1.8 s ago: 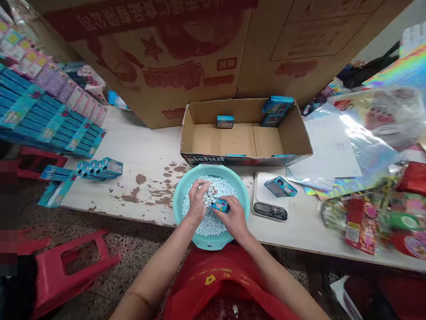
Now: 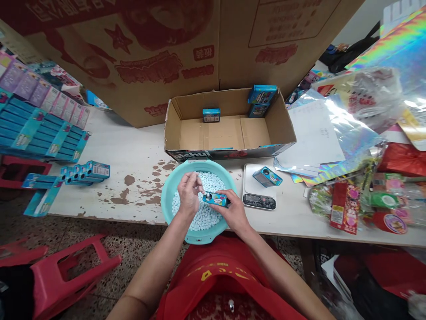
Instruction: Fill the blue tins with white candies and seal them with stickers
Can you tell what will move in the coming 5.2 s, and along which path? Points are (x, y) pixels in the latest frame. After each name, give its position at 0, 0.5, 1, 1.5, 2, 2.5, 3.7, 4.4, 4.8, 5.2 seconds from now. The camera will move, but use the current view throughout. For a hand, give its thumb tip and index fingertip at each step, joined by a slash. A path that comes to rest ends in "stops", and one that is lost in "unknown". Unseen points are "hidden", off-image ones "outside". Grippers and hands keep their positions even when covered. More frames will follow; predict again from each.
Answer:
blue candy tin: (215, 199) (220, 195) (210, 199) (211, 199) (211, 201) (210, 196) (286, 223) (298, 223) stops
left hand: (194, 173)/(197, 175) (217, 210)/(215, 206) (194, 178)/(193, 182) (194, 175)/(195, 183) (192, 173)/(195, 184) (194, 171)/(196, 181) (263, 144)/(257, 158) (272, 143)/(267, 157) (258, 137)/(258, 154) (220, 159)/(218, 170)
right hand: (212, 203)/(215, 194) (217, 198)/(220, 189) (207, 203)/(209, 194) (206, 204)/(207, 195) (207, 205)/(208, 196) (205, 202)/(209, 192) (288, 225)/(291, 219) (300, 222)/(303, 218) (302, 224)/(305, 220) (303, 223)/(306, 219)

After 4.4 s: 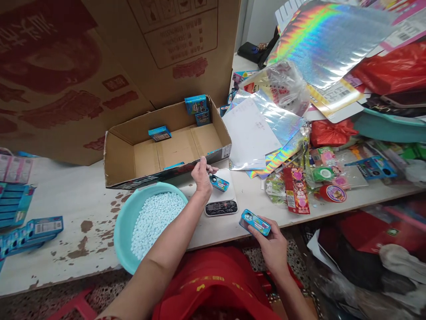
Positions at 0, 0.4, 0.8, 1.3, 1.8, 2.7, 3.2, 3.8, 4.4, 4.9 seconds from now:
blue candy tin: (256, 223) (258, 222) (260, 222) (257, 220) (260, 222) (259, 216) (261, 217) (225, 191) (221, 188) (221, 188)
blue candy tin: (219, 183) (219, 183) (219, 183) (219, 183) (219, 183) (219, 183) (220, 183) (164, 192) (89, 223) (83, 226)
left hand: (203, 156)/(207, 169) (191, 154)/(198, 168) (163, 184)/(164, 196) (201, 186)/(202, 186) (197, 181)/(197, 179) (185, 201)/(182, 206) (210, 178)/(216, 180) (160, 196)/(155, 181) (89, 225)/(76, 222) (191, 226)/(192, 221)
right hand: (251, 225)/(257, 218) (254, 226)/(260, 219) (256, 225)/(261, 217) (252, 223)/(258, 215) (257, 224)/(263, 218) (255, 217)/(261, 211) (258, 217)/(264, 212) (220, 194)/(226, 186) (241, 203)/(247, 198) (220, 195)/(231, 185)

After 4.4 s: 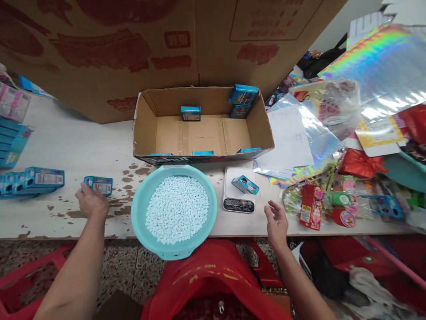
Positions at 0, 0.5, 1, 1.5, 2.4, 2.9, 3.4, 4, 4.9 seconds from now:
blue candy tin: (245, 185) (246, 186) (204, 206) (190, 212) (243, 188) stops
blue candy tin: (191, 114) (191, 114) (191, 114) (191, 114) (191, 114) (193, 113) (194, 180) (223, 213) (189, 215)
left hand: (99, 188)/(84, 182) (207, 214)/(207, 210) (160, 189)/(169, 195) (157, 187)/(165, 202) (172, 184)/(175, 184) (191, 119)/(189, 107) (193, 186)/(198, 175) (202, 218)/(200, 206) (166, 194)/(168, 198)
right hand: (267, 205)/(269, 201) (248, 193)/(258, 185) (201, 213)/(205, 202) (187, 219)/(191, 207) (242, 191)/(247, 186) (264, 229)/(269, 222) (228, 226)/(239, 208) (219, 214)/(222, 205) (181, 221)/(186, 210)

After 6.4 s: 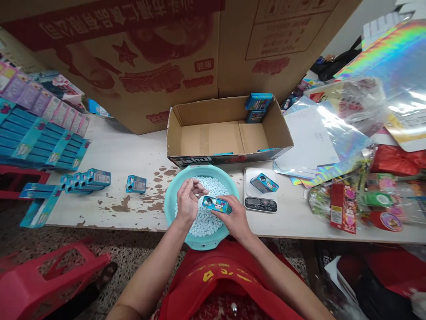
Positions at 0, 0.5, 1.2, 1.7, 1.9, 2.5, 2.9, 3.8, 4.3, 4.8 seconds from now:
blue candy tin: (216, 204) (233, 198) (213, 206) (215, 205) (214, 203) (212, 201) (212, 200) (218, 200) (223, 199) (267, 224)
right hand: (212, 210)/(216, 199) (226, 202)/(232, 191) (209, 208)/(210, 199) (211, 208)/(212, 199) (212, 207)/(213, 198) (209, 206)/(210, 197) (209, 205)/(210, 196) (214, 205)/(217, 194) (218, 204)/(222, 194) (264, 228)/(266, 218)

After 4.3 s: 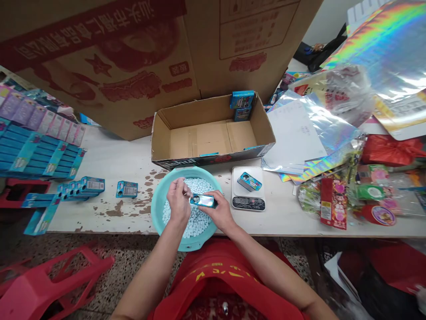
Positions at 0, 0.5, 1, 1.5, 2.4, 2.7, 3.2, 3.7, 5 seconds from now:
blue candy tin: (250, 182) (250, 182) (251, 182) (242, 177) (133, 197) stops
blue candy tin: (203, 201) (245, 224) (267, 221) (265, 216) hidden hidden (198, 205) (197, 205) (252, 182)
left hand: (184, 179)/(184, 181) (199, 201)/(199, 203) (247, 179)/(246, 179) (240, 183)/(240, 174) (150, 203)/(149, 196) (216, 216)/(213, 209) (171, 189)/(176, 197) (165, 182)/(175, 194) (233, 106)/(237, 97)
right hand: (198, 207)/(203, 196) (241, 229)/(245, 218) (263, 223)/(267, 216) (266, 220)/(270, 210) unknown

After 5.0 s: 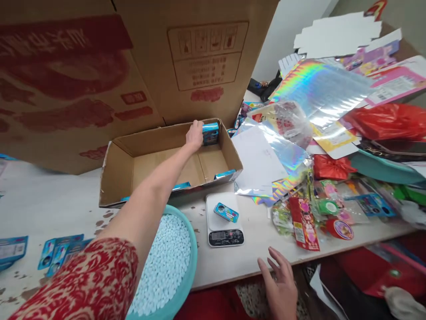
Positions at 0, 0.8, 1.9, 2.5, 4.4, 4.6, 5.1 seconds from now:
blue candy tin: (210, 132) (209, 262) (175, 261) (165, 262) hidden (179, 260) (184, 269)
left hand: (200, 134)/(203, 126) (170, 272)/(166, 250) (137, 253)/(140, 255) (121, 249)/(126, 249) (96, 287)/(124, 271) (112, 264)/(122, 264) (178, 267)/(178, 266)
right hand: (261, 260)/(267, 248) (199, 262)/(202, 241) (160, 277)/(166, 257) (147, 281)/(152, 261) unknown

